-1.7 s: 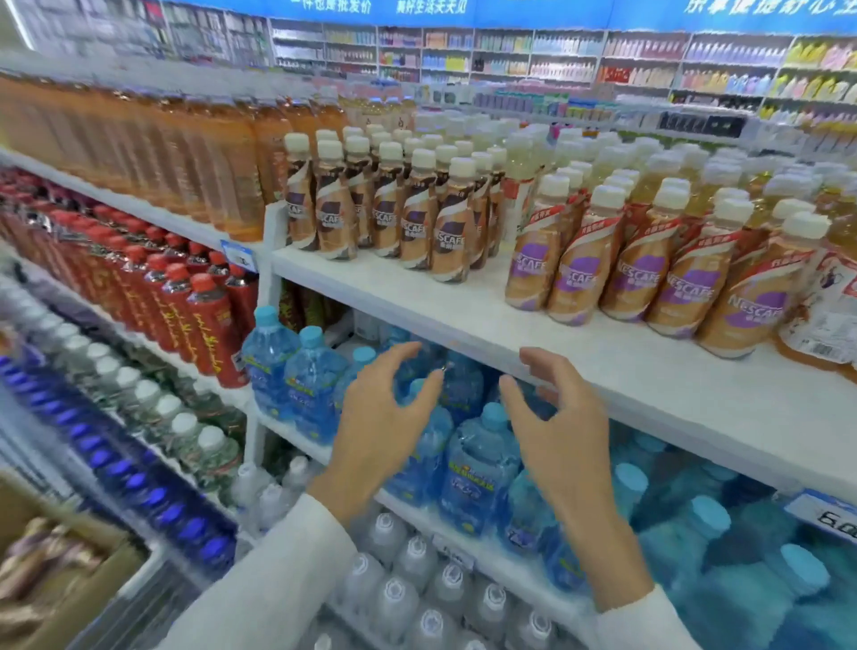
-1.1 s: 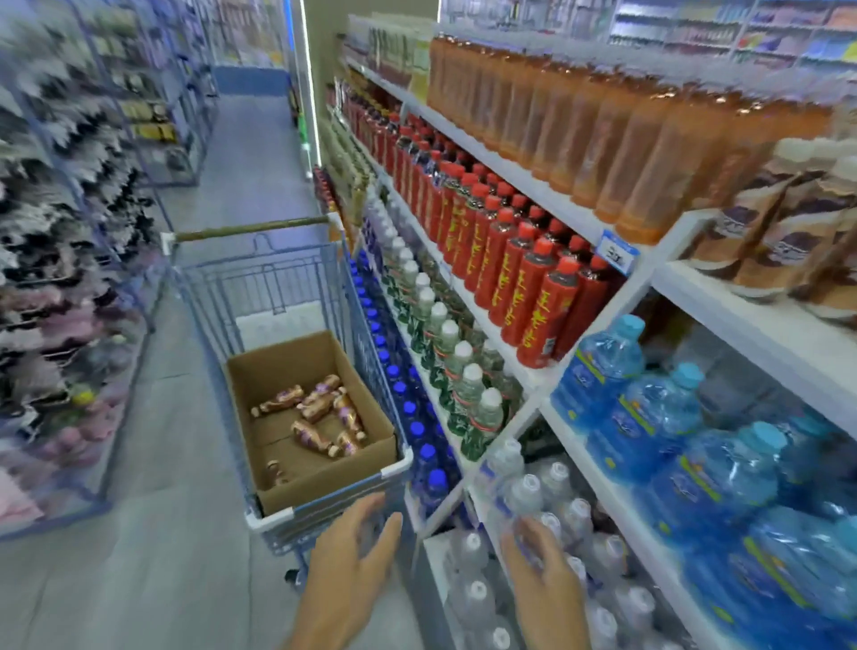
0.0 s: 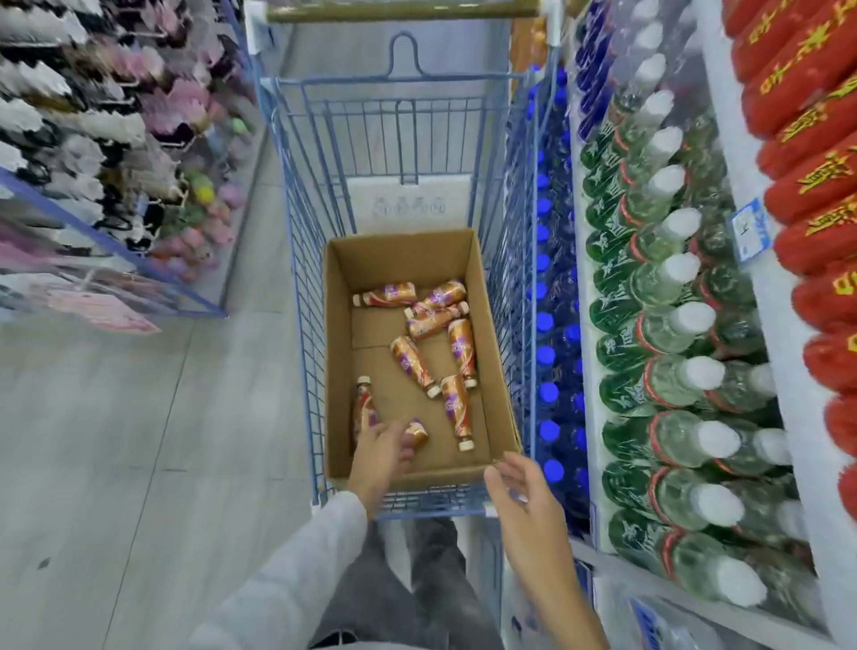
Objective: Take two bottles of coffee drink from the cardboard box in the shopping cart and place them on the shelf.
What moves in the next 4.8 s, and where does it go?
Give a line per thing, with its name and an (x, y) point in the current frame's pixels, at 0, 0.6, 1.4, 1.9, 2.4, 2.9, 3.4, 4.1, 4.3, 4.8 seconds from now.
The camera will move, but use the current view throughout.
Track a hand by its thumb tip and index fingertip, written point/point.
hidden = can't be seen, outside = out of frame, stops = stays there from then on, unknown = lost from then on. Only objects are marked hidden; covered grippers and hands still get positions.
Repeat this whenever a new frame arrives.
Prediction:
purple-label Nescafe coffee bottle: (410, 436) (393, 442) (306, 443) (313, 426) (411, 336) (726, 641) hidden hidden hidden hidden
purple-label Nescafe coffee bottle: (363, 409) (363, 409) (379, 399) (396, 387) (515, 328) outside hidden hidden hidden hidden
left hand: (408, 416)/(413, 425) (401, 419)/(406, 438) (324, 443)/(316, 447) (340, 427)/(324, 428) (447, 372)/(436, 339) outside/(709, 580) unknown
right hand: (489, 465)/(497, 449) (468, 425)/(473, 419) (363, 407)/(389, 403) (377, 388)/(397, 385) (489, 349)/(506, 323) outside unknown

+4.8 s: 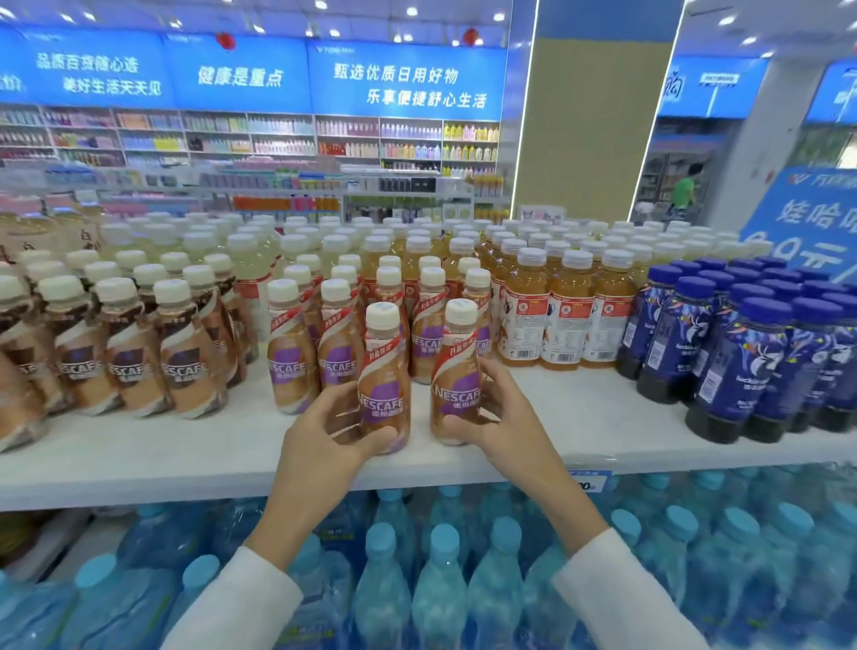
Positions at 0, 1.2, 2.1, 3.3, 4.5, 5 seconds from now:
purple-label Nescafe coffee bottle: (383, 379) (392, 366) (387, 346) stops
purple-label Nescafe coffee bottle: (457, 373) (442, 365) (431, 345) (417, 377) stops
left hand: (401, 434)/(371, 387) (407, 407)/(369, 382) (395, 386)/(372, 376) outside unknown
right hand: (439, 428)/(463, 365) (433, 411)/(459, 372) (424, 385)/(450, 349) outside/(230, 630) unknown

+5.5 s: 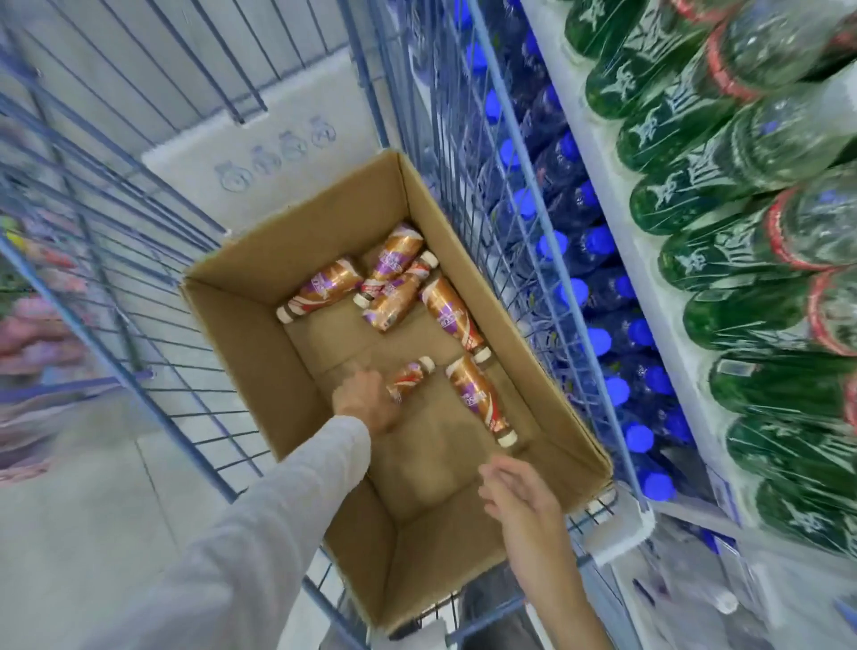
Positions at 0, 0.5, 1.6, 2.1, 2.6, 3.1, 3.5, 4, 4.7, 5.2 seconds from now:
purple-label Nescafe coffee bottle: (402, 382) (348, 470) hidden hidden hidden hidden hidden hidden hidden hidden
purple-label Nescafe coffee bottle: (479, 398) (469, 378) outside hidden hidden hidden hidden hidden hidden hidden
left hand: (393, 401)/(374, 384) (388, 504)/(348, 496) outside unknown
right hand: (482, 467)/(479, 459) (468, 366)/(496, 386) outside unknown

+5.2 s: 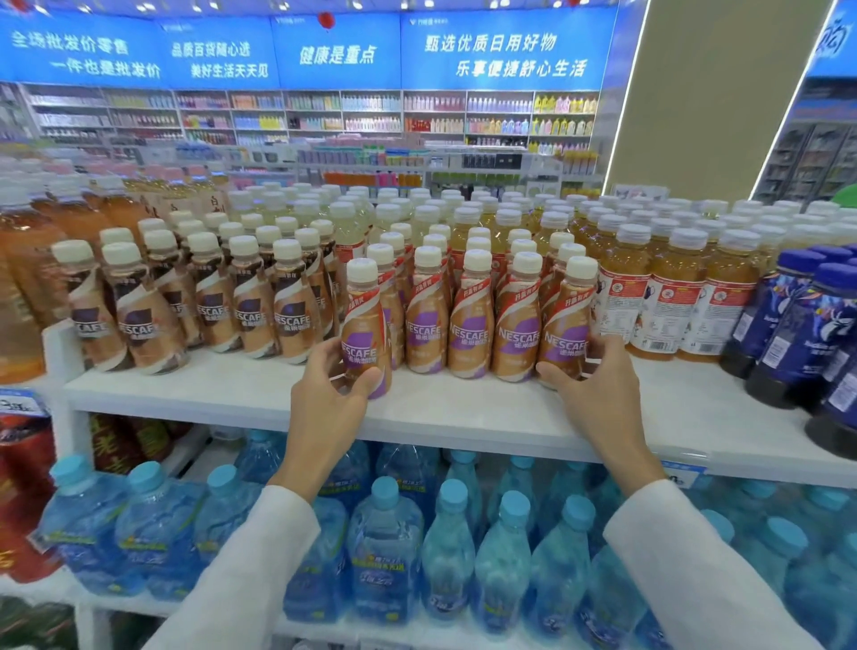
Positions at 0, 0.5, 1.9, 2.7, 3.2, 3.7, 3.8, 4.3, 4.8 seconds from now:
left hand: (377, 371)/(349, 340) (384, 370)/(348, 340) outside outside unknown
right hand: (538, 363)/(582, 337) (538, 363)/(581, 338) outside outside unknown

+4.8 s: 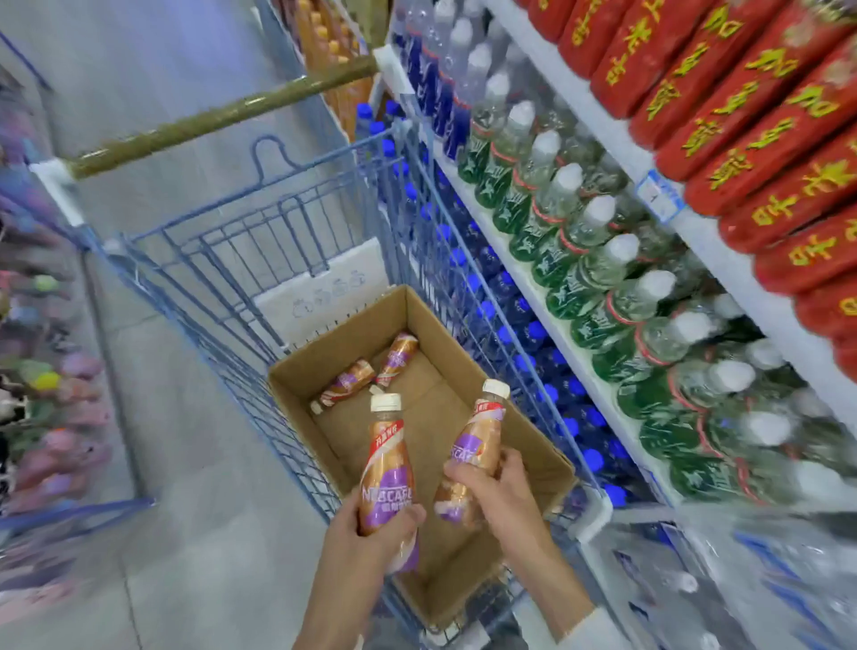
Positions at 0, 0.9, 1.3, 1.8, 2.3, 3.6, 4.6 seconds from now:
purple-label Nescafe coffee bottle: (387, 482) outside outside outside outside outside outside
purple-label Nescafe coffee bottle: (473, 453) outside hidden hidden hidden hidden hidden

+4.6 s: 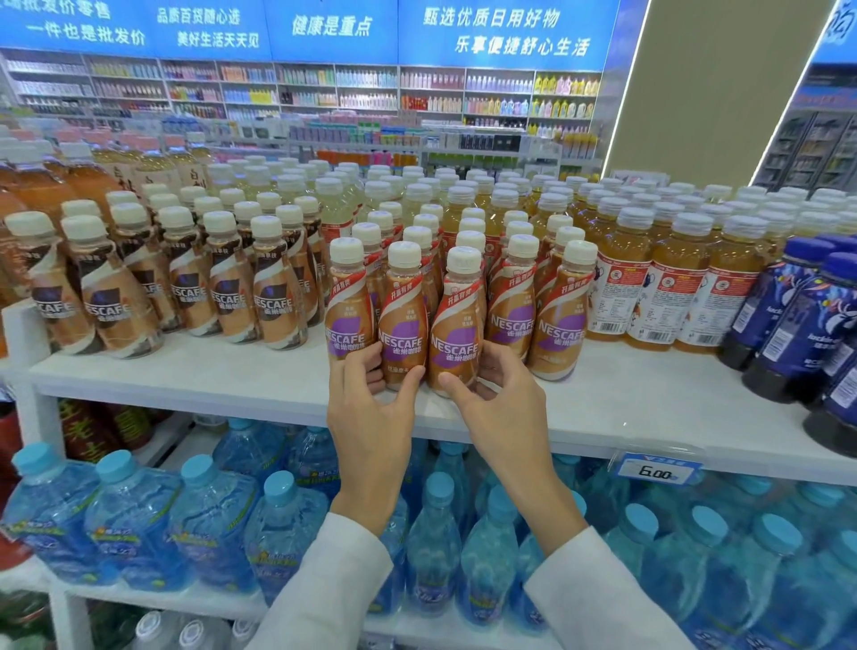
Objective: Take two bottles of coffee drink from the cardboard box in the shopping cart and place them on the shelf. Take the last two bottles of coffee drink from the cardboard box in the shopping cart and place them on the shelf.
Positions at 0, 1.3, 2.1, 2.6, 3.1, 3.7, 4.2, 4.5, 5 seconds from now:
left hand: (421, 368)/(382, 345) outside outside outside outside outside unknown

